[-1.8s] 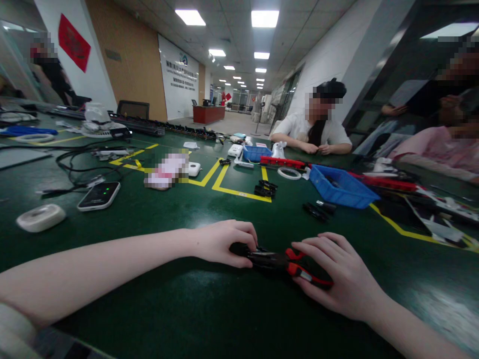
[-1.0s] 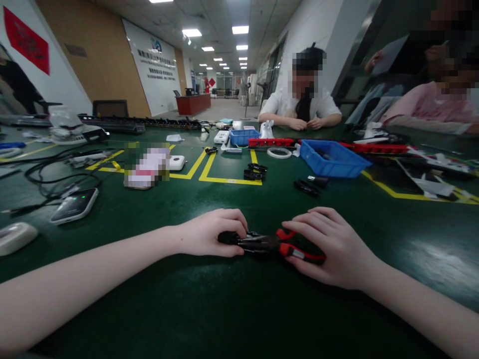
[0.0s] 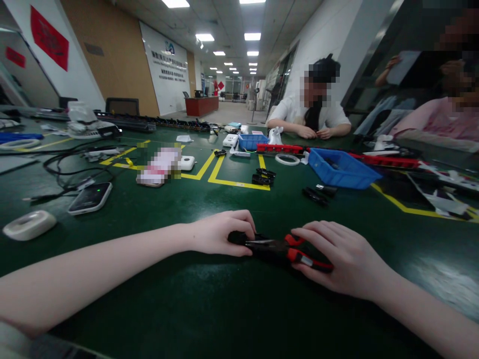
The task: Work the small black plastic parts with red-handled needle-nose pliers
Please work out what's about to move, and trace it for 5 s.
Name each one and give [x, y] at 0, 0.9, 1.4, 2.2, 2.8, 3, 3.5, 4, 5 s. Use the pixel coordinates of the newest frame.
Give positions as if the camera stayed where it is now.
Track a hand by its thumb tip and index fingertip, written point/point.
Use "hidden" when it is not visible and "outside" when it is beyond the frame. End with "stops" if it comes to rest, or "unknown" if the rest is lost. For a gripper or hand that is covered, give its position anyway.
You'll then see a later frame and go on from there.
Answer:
left hand: [250, 254]/[251, 246] [250, 256]/[255, 244] [251, 259]/[255, 244] [251, 256]/[264, 236] [252, 255]/[263, 234] [252, 254]/[263, 235] [253, 253]/[262, 235] [251, 253]/[261, 237] [251, 253]/[253, 240]
right hand: [298, 257]/[292, 234] [300, 258]/[290, 238] [302, 257]/[291, 239] [299, 260]/[288, 240] [300, 256]/[290, 237] [300, 256]/[290, 237] [301, 253]/[293, 229] [299, 249]/[293, 224] [301, 248]/[291, 225]

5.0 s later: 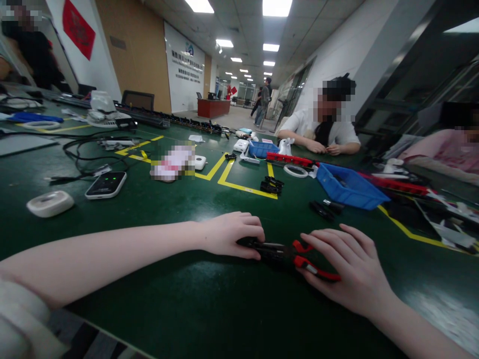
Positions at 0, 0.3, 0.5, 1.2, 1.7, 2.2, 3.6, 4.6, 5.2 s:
left hand: [258, 258]/[260, 246] [258, 259]/[259, 246] [257, 259]/[259, 245] [254, 254]/[262, 250] [251, 250]/[261, 252] [254, 248]/[260, 251] [258, 242]/[259, 249] [258, 241]/[258, 245] [257, 253]/[258, 246]
right hand: [307, 260]/[300, 236] [305, 261]/[298, 237] [303, 261]/[298, 238] [304, 267]/[298, 246] [304, 265]/[299, 241] [305, 265]/[301, 241] [308, 263]/[305, 244] [307, 262]/[303, 243] [309, 258]/[307, 237]

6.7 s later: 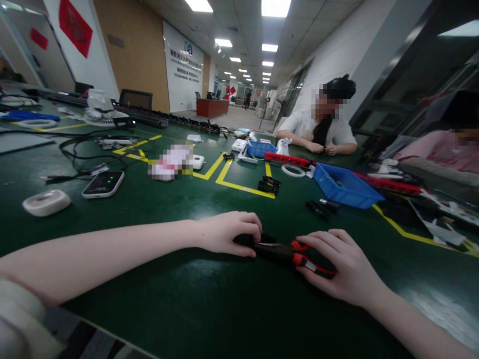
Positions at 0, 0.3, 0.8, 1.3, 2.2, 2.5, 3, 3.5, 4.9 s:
left hand: [252, 256]/[256, 246] [252, 254]/[256, 246] [253, 255]/[256, 245] [253, 254]/[258, 247] [254, 256]/[258, 247] [254, 256]/[257, 247] [253, 256]/[258, 247] [254, 255]/[268, 238] [255, 251]/[267, 239]

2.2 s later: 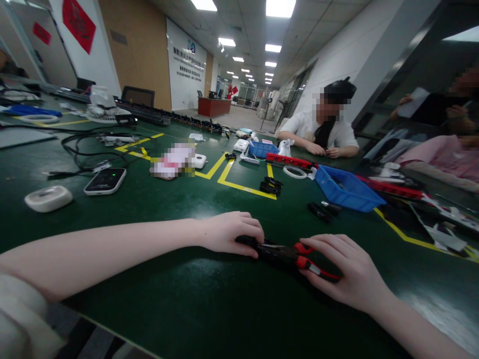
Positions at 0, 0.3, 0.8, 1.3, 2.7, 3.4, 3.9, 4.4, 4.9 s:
left hand: [256, 257]/[260, 248] [256, 257]/[259, 248] [255, 257]/[260, 248] [255, 256]/[270, 239] [257, 251]/[269, 240] [257, 251]/[268, 242] [257, 252]/[269, 242] [256, 252]/[269, 241] [256, 253]/[261, 245]

